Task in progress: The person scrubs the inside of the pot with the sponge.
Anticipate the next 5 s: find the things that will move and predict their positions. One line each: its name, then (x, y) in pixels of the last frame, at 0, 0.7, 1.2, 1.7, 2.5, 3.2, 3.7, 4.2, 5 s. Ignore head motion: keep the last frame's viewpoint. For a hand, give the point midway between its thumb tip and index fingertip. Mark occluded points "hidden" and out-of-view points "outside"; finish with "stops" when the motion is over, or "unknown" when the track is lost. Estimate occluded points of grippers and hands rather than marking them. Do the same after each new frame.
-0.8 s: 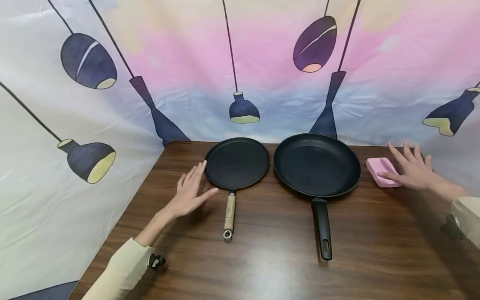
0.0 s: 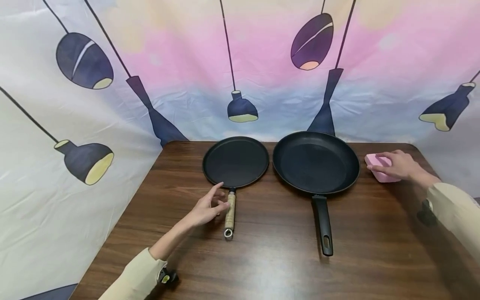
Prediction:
pink sponge: (383, 167) (382, 159) (348, 144) (299, 138) (250, 153) (250, 163) (246, 167) (240, 171) (218, 170)
left hand: (220, 194) (226, 202) (227, 203) stops
right hand: (372, 161) (375, 153) (341, 139) (289, 135) (242, 154) (243, 166) (240, 170) (234, 172) (213, 174)

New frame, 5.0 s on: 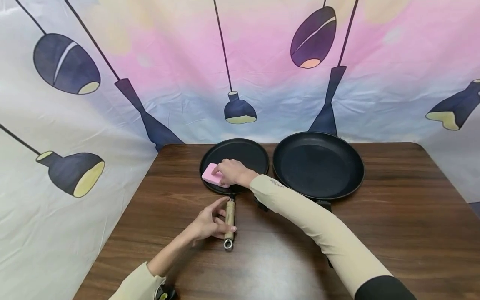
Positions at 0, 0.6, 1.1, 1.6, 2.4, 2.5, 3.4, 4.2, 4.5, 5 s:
pink sponge: (215, 175) (213, 161) (221, 153) (239, 148) (248, 166) (248, 167) (249, 161) (238, 176) (246, 153) (242, 176)
right hand: (210, 179) (207, 164) (213, 156) (233, 151) (244, 169) (244, 169) (247, 161) (235, 174) (244, 154) (239, 174)

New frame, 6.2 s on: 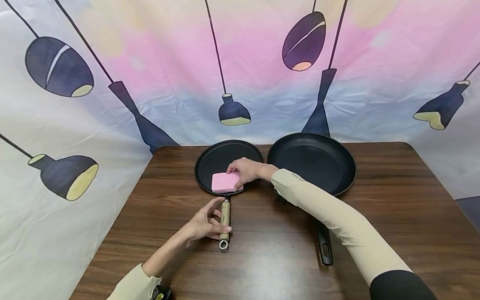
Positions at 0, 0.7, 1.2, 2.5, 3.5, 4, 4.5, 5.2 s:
pink sponge: (227, 182) (235, 154) (233, 167) (235, 156) (234, 151) (226, 160) (227, 182) (228, 152)
right hand: (225, 181) (234, 157) (235, 165) (229, 156) (228, 157) (221, 161) (220, 181) (223, 153)

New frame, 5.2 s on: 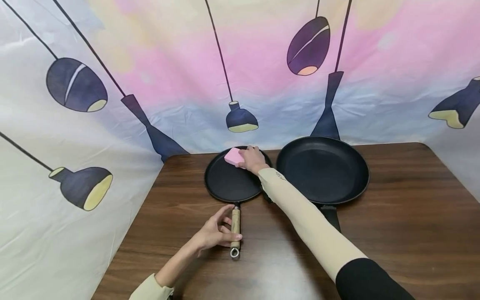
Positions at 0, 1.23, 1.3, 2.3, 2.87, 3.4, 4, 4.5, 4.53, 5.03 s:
pink sponge: (236, 157) (225, 173) (226, 170) (221, 180) (221, 163) (220, 177) (239, 176) (283, 155) (287, 154) (300, 161)
left hand: (232, 222) (231, 220) (232, 221) (232, 220) (231, 220) (232, 220) (231, 220) (229, 217) (228, 215) (275, 204)
right hand: (231, 159) (220, 173) (222, 170) (217, 181) (217, 165) (215, 178) (235, 175) (279, 154) (282, 153) (296, 161)

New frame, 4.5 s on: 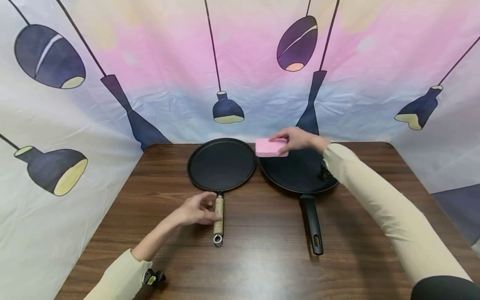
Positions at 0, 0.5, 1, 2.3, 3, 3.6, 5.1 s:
pink sponge: (271, 148) (283, 155) (279, 163) (341, 168) (292, 181) (276, 148) (307, 150)
left hand: (213, 204) (260, 193) (305, 219) (312, 224) stops
right hand: (267, 146) (280, 155) (275, 164) (333, 169) (286, 181) (273, 150) (305, 152)

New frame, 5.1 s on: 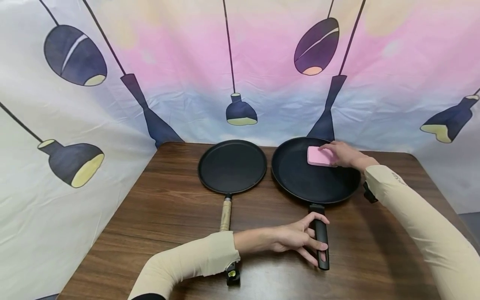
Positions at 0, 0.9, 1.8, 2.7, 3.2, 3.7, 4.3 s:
pink sponge: (322, 157) (309, 188) (326, 171) (321, 157) (298, 177) (303, 159) (300, 176)
right hand: (320, 158) (307, 189) (324, 171) (316, 157) (291, 178) (297, 159) (291, 175)

